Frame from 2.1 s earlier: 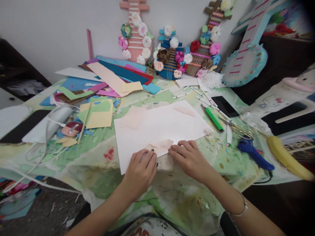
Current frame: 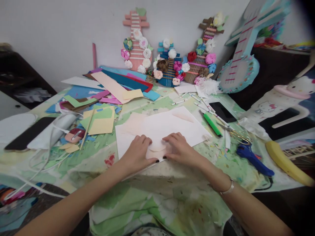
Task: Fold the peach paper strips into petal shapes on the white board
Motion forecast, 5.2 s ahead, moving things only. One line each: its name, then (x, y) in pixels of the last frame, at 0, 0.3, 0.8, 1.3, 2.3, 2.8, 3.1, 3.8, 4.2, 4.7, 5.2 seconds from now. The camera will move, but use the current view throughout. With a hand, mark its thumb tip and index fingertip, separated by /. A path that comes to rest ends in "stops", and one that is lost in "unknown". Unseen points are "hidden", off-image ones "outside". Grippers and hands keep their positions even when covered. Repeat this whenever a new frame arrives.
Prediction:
folded peach paper strip: (157, 150) (159, 143) (162, 126) (162, 125) (162, 124) (163, 125) (162, 128) (166, 128) (167, 129) (167, 130) (161, 129)
left hand: (156, 158)/(152, 146) (159, 149)/(157, 142) (160, 129)/(160, 127) (161, 124)/(160, 125) (157, 121)/(158, 125) (163, 126)/(161, 129) (166, 130)/(165, 131) (166, 129)/(163, 137) (167, 130)/(163, 139) (168, 132)/(162, 141) (164, 126)/(158, 138)
right hand: (166, 155)/(163, 142) (165, 147)/(165, 146) (166, 128)/(165, 127) (167, 125)/(166, 124) (173, 123)/(171, 123) (167, 122)/(167, 121) (164, 124)/(164, 123) (165, 123)/(167, 126) (165, 123)/(171, 129) (168, 123)/(173, 132) (167, 127)/(164, 125)

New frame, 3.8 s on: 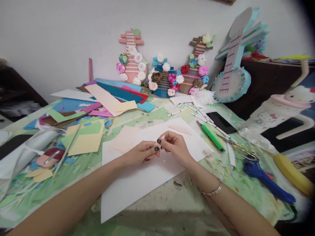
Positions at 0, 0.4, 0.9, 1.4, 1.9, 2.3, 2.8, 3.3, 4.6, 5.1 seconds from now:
left hand: (160, 146)/(157, 156) (161, 148)/(157, 159) (162, 150)/(156, 161) (157, 144)/(149, 160) (159, 147)/(156, 146) (159, 146)/(155, 145) (158, 145)/(155, 145) (157, 144)/(154, 142) (156, 143)/(151, 144) (157, 143)/(155, 141)
right hand: (159, 140)/(161, 143) (159, 139)/(166, 146) (162, 139)/(169, 149) (160, 145)/(157, 142) (157, 143)/(162, 147) (159, 142)/(161, 145) (158, 143)/(160, 145) (159, 143)/(159, 145) (157, 144)/(159, 146) (157, 144)/(158, 143)

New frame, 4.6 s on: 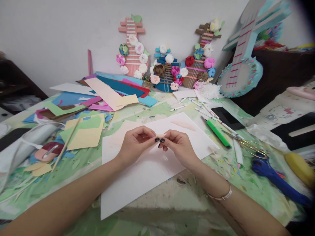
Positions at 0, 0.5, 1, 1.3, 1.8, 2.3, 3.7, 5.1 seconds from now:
folded peach paper strip: (160, 136) (160, 137) (154, 148) (154, 146) (159, 143) (162, 138) (161, 138) (160, 139)
right hand: (160, 139)/(161, 142) (159, 139)/(160, 138) (160, 139)/(165, 144) (163, 140)/(164, 134) (165, 137)/(168, 138) (167, 134)/(165, 134) (166, 137)/(164, 137) (164, 140)/(161, 141)

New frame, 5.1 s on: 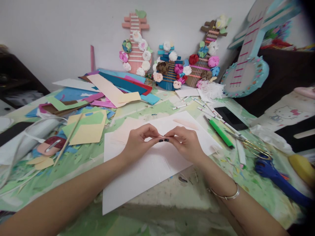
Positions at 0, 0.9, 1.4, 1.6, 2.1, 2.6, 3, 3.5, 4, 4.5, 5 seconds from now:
left hand: (163, 139)/(158, 137) (163, 138)/(157, 135) (162, 138)/(159, 136) (163, 138)/(159, 135) (162, 136)/(161, 135) (161, 136)/(158, 135) (162, 135)/(160, 129) (160, 135)/(161, 135) (159, 131)/(158, 131) (162, 140)/(159, 133) (162, 142)/(158, 135)
right hand: (167, 138)/(164, 139) (172, 133)/(168, 135) (173, 133)/(168, 134) (172, 134)/(167, 136) (171, 134)/(166, 136) (169, 135)/(166, 137) (168, 136)/(165, 137) (165, 139)/(165, 139) (170, 135)/(171, 132) (168, 138)/(168, 136) (168, 140)/(168, 138)

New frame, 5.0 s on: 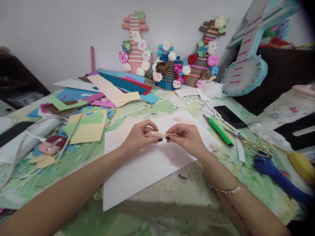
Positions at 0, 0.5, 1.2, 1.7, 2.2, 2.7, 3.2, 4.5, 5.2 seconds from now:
folded peach paper strip: (160, 134) (160, 136) (164, 133) (171, 127) (181, 121) (178, 121) (178, 121) (175, 122) (163, 141)
left hand: (161, 140)/(157, 133) (163, 139)/(160, 137) (159, 131)/(154, 131) (150, 125)/(148, 118) (134, 132)/(126, 126) (129, 131)/(121, 121) (122, 126)/(123, 122) (137, 118)/(136, 116) (160, 144)/(161, 145)
right hand: (167, 138)/(167, 136) (165, 138)/(165, 137) (172, 135)/(174, 132) (183, 126)/(185, 126) (191, 124)/(193, 124) (190, 121)/(193, 119) (188, 120)/(190, 118) (182, 122)/(183, 120) (171, 143)/(166, 143)

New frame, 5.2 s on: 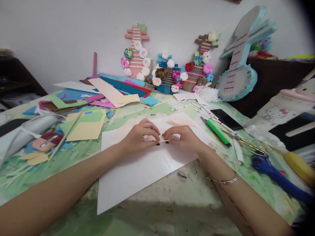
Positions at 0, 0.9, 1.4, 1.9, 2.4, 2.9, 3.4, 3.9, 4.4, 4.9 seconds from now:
folded peach paper strip: (162, 138) (158, 145) (159, 143) (159, 146) (157, 150) (157, 150) stops
left hand: (160, 141)/(161, 142) (152, 141)/(154, 143) (152, 139)/(153, 139) (150, 145)/(155, 147) (154, 146)/(157, 146) (154, 146)/(156, 144) (154, 148)/(156, 145) (154, 148)/(156, 145) (153, 147)/(156, 148) (154, 159)/(159, 154)
right hand: (170, 141)/(165, 141) (170, 149)/(165, 146) (169, 148)/(166, 145) (169, 144)/(163, 147) (162, 147)/(160, 143) (164, 146)/(160, 143) (163, 147)/(160, 144) (162, 146)/(160, 146) stops

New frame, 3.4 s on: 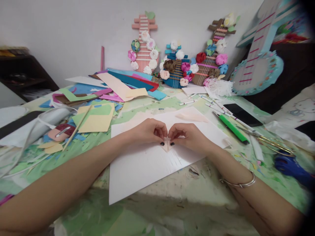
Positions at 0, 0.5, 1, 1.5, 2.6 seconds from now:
left hand: (163, 142)/(166, 139) (163, 142)/(166, 140) (162, 141)/(165, 142) (164, 154)/(169, 149) (166, 165)/(172, 151)

